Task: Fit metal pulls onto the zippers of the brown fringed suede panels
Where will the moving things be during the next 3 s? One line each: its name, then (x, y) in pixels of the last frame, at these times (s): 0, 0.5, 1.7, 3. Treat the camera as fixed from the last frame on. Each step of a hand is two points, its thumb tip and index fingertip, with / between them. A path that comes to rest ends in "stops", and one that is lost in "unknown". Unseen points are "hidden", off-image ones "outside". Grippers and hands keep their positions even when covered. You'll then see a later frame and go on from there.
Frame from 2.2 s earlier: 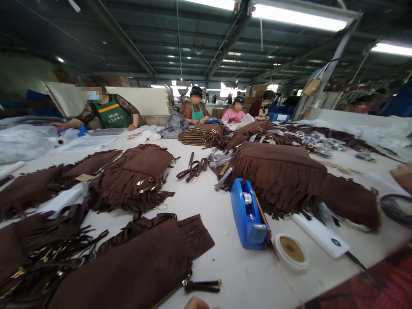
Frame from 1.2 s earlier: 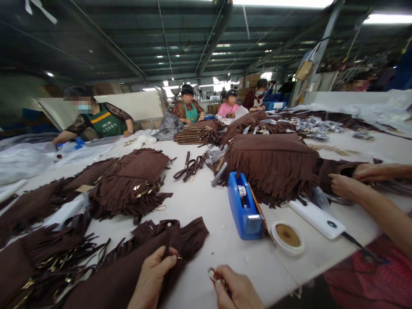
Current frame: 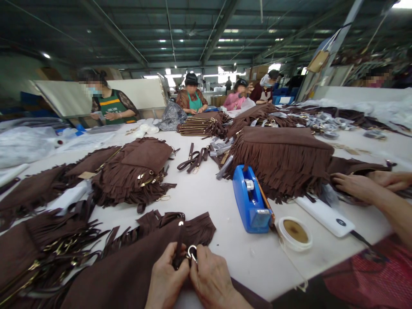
brown fringed suede panel: (132, 268) (131, 269) (123, 279) (129, 281)
left hand: (188, 258)/(186, 251) (187, 257)/(185, 255) (188, 259)/(187, 263) (189, 260)/(189, 264)

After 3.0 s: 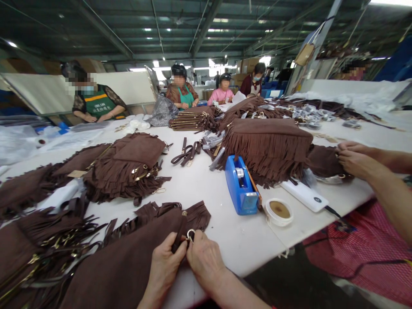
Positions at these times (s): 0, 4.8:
brown strap with gold clasp: (191, 235) (151, 262)
right hand: (195, 240)/(192, 242) (167, 252)/(161, 253)

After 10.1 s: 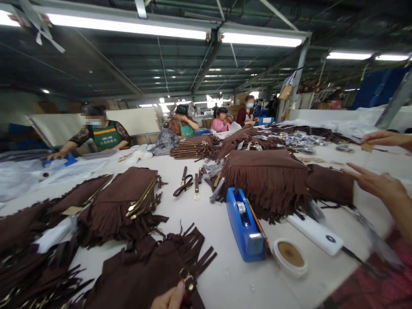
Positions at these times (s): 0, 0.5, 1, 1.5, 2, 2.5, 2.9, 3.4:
brown fringed suede panel: (142, 276) (142, 276) (142, 276) (142, 276) (142, 276) outside stops
brown strap with gold clasp: hidden (194, 306) outside outside outside outside outside outside
right hand: (334, 217)/(318, 230) (296, 274)/(288, 268) outside/(205, 308) outside outside outside outside outside

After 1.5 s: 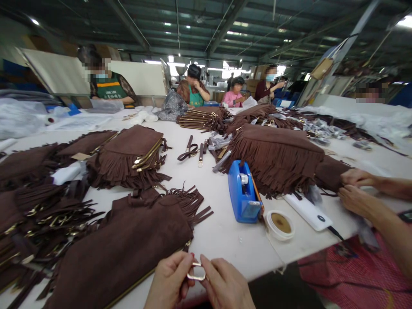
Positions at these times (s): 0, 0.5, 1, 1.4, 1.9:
brown strap with gold clasp: (196, 272) (198, 280) (208, 259) (209, 255) (200, 249)
left hand: (197, 252)/(196, 271) (203, 259)/(200, 278) (191, 235)/(187, 231) (177, 231)/(181, 226) (179, 238)/(183, 237)
right hand: (204, 280)/(197, 256) (204, 285)/(196, 265) (216, 264)/(209, 260) (214, 260)/(208, 260) (205, 256)/(200, 254)

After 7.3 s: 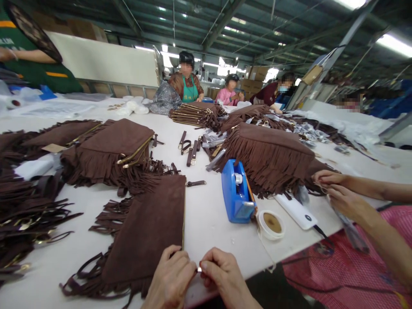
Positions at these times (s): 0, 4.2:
brown fringed suede panel: (149, 230) (116, 142)
left hand: (188, 269)/(196, 277) (198, 240)/(198, 247)
right hand: (203, 265)/(202, 273) (203, 261)/(198, 246)

